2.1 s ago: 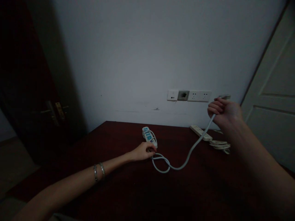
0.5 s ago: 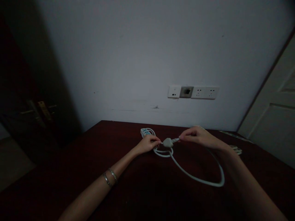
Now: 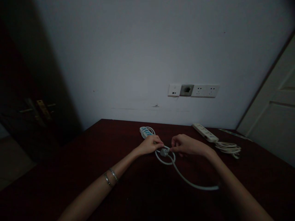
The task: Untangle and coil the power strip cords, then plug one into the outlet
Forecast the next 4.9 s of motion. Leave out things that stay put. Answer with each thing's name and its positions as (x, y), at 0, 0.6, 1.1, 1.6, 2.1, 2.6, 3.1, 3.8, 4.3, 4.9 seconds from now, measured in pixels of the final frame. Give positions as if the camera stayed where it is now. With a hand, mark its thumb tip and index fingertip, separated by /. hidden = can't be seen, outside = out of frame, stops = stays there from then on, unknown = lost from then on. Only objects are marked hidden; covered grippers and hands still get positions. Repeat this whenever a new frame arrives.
left hand: (164, 146)/(164, 148) (163, 144)/(164, 146) (161, 141)/(162, 143) (160, 137)/(160, 142) (163, 137)/(166, 151) (166, 140)/(165, 148) (165, 140)/(165, 143) (163, 136)/(167, 138) (165, 138)/(164, 146) (168, 142)/(163, 149)
right hand: (171, 151)/(174, 151) (168, 152)/(171, 155) (170, 146)/(166, 144) (167, 143)/(169, 142) (165, 145)/(166, 143) (167, 146)/(167, 146) (170, 138)/(176, 145) (163, 140)/(162, 141) (170, 129)/(171, 132) (201, 121)/(203, 124)

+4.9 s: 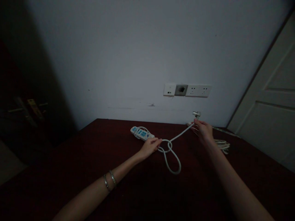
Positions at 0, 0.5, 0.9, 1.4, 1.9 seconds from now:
right hand: (194, 119)/(195, 122) (205, 118)/(207, 120) (206, 121)/(210, 122) (207, 123)/(210, 124) (210, 123)/(214, 124)

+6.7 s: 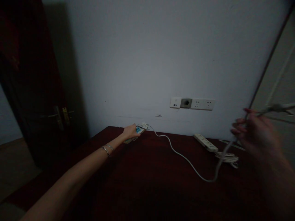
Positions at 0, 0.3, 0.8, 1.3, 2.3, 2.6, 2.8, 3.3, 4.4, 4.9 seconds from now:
white power strip with blue sockets and cord: (137, 131) (145, 128) (147, 130) (149, 135) (152, 135) (156, 138) (157, 138) stops
left hand: (140, 135)/(135, 128) (145, 132)/(145, 123) (150, 136)/(147, 125) (152, 141)/(149, 129) (154, 142)/(154, 129) (159, 146)/(158, 133) (160, 147)/(160, 134) (161, 147)/(160, 134) (161, 148)/(160, 135) (161, 147)/(163, 132)
right hand: (235, 114)/(231, 111) (188, 122)/(184, 123) (166, 134)/(166, 139) (182, 126)/(182, 129) (180, 131)/(180, 136) (177, 133)/(177, 136) (178, 133)/(177, 135) (176, 135)/(176, 137) (175, 139)/(177, 142) (175, 135)/(176, 138)

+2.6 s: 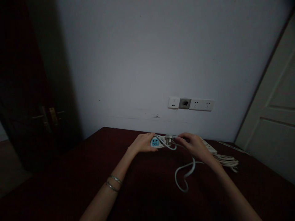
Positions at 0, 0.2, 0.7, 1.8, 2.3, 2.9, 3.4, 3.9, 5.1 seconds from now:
white power strip with blue sockets and cord: (154, 142) (155, 143) (156, 143) (156, 144) (156, 144) (158, 147) (156, 152) (156, 156) (152, 152)
left hand: (157, 151)/(156, 137) (158, 153)/(157, 138) (159, 153)/(158, 138) (159, 153)/(158, 139) (159, 152)/(161, 136) (162, 156)/(163, 140) (159, 161)/(161, 146) (163, 147)/(164, 147) (158, 141)/(161, 141)
right hand: (177, 138)/(176, 140) (177, 137)/(176, 139) (176, 140)/(175, 141) (174, 144)/(176, 147) (174, 139)/(175, 143) (175, 137)/(176, 140) (172, 137)/(174, 140) (174, 136)/(176, 139) (168, 143)/(169, 145)

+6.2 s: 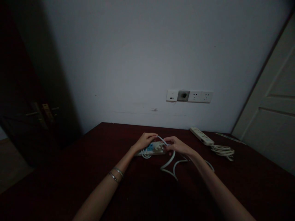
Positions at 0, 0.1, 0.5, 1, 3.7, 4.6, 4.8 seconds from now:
white power strip with blue sockets and cord: (150, 149) (150, 149) (150, 148) (150, 147) (144, 134) (151, 137) (150, 138)
left hand: (157, 137)/(159, 138) (156, 137)/(159, 138) (156, 137)/(158, 138) (154, 154)/(156, 136) (150, 133)/(144, 127) (159, 137)/(152, 128) (158, 138)/(152, 129)
right hand: (165, 150)/(161, 148) (165, 149)/(162, 148) (165, 145)/(159, 136) (165, 141)/(162, 139) unknown

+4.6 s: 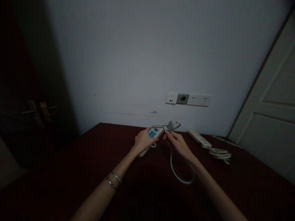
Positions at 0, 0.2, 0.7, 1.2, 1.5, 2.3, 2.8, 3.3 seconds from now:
white power strip with blue sockets and cord: (151, 139) (149, 140) (142, 137) (142, 137) (140, 138) (138, 138) (138, 137) (144, 137)
left hand: (158, 139)/(152, 130) (157, 140)/(151, 131) (149, 135)/(143, 129) (149, 136)/(144, 129) (148, 135)/(144, 130) (143, 134)/(141, 132) (144, 134)/(143, 132) (147, 138)/(149, 130)
right hand: (167, 132)/(165, 140) (168, 133)/(170, 144) (176, 135)/(184, 151) (181, 143)/(196, 161) (188, 139)/(203, 158) (239, 128)/(247, 157) unknown

